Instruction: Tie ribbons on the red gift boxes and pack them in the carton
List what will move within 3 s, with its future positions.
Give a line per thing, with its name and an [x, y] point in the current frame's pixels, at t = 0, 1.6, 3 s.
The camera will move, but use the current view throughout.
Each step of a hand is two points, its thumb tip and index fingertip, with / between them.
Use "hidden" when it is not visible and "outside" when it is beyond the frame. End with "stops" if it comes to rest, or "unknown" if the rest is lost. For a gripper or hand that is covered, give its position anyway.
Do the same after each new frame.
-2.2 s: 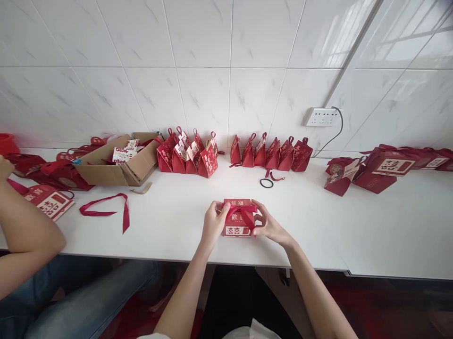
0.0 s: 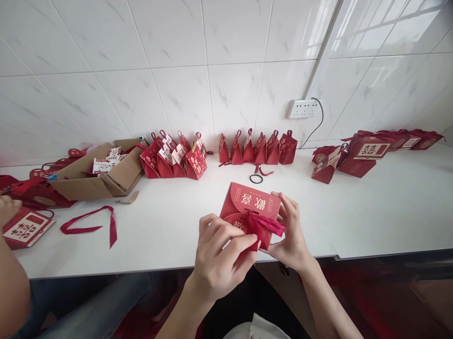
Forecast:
red gift box with ribbon bow: [251, 215] outside outside
left hand: [251, 239]/[257, 241] [377, 271]/[363, 273] outside
right hand: [252, 236]/[281, 193] outside outside

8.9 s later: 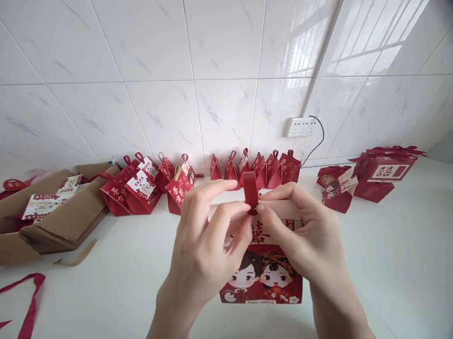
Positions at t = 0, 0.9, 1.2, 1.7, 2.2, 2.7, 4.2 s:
left hand: [241, 215]/[248, 207] [240, 219]/[250, 220] [243, 222]/[242, 203] [245, 216]/[251, 215] [253, 221]/[254, 219] [250, 222]/[250, 226] [259, 221]/[258, 225]
right hand: [261, 205]/[265, 211] [262, 207]/[267, 216] [263, 209]/[268, 217] [263, 210]/[269, 218] [264, 216]/[270, 225] [264, 216]/[270, 226] [271, 203]/[264, 223]

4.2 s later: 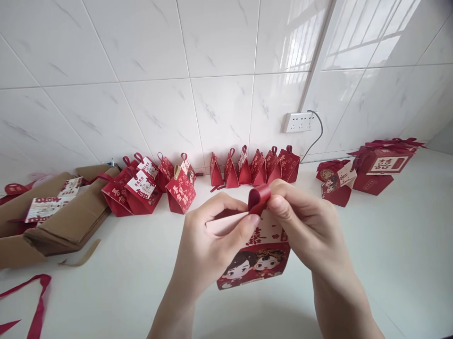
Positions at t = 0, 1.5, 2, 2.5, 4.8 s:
red gift box with cartoon couple and loop handle: [252, 248] [272, 252] [289, 262] [268, 243] [255, 188]
left hand: [257, 215]/[256, 219] [275, 219]/[270, 224] [284, 235]/[284, 239] [256, 210]/[260, 216] [256, 206]/[227, 169]
right hand: [267, 197]/[262, 217] [272, 197]/[273, 205] [289, 205]/[292, 213] [266, 213]/[270, 208] [268, 165]/[255, 171]

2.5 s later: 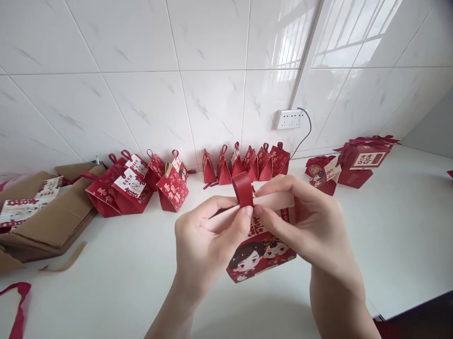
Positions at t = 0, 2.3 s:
red gift box with cartoon couple and loop handle: [258, 237] [246, 185]
left hand: [247, 206]/[250, 212] [246, 202]/[217, 166]
right hand: [256, 208]/[260, 204] [259, 162]/[246, 168]

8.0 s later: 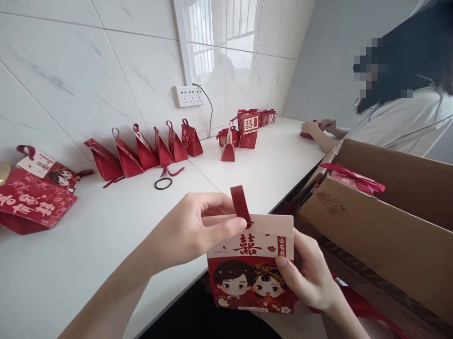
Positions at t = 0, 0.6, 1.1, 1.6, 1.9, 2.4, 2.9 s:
red gift box with cartoon couple and loop handle: [252, 264] [246, 268] [252, 275] [258, 279] [259, 279] [258, 274] [273, 261]
left hand: [247, 221]/[252, 219] [245, 230]/[250, 232] [251, 233]/[259, 239] [259, 249]/[260, 239] [252, 235]/[256, 236] [260, 239]/[258, 236] [261, 251]/[270, 250]
right hand: [276, 255]/[268, 254] [259, 233]/[258, 238] [259, 241]/[263, 246] [266, 255]/[266, 259] [264, 255]/[263, 251] [268, 249]/[269, 262] [279, 239]/[281, 252]

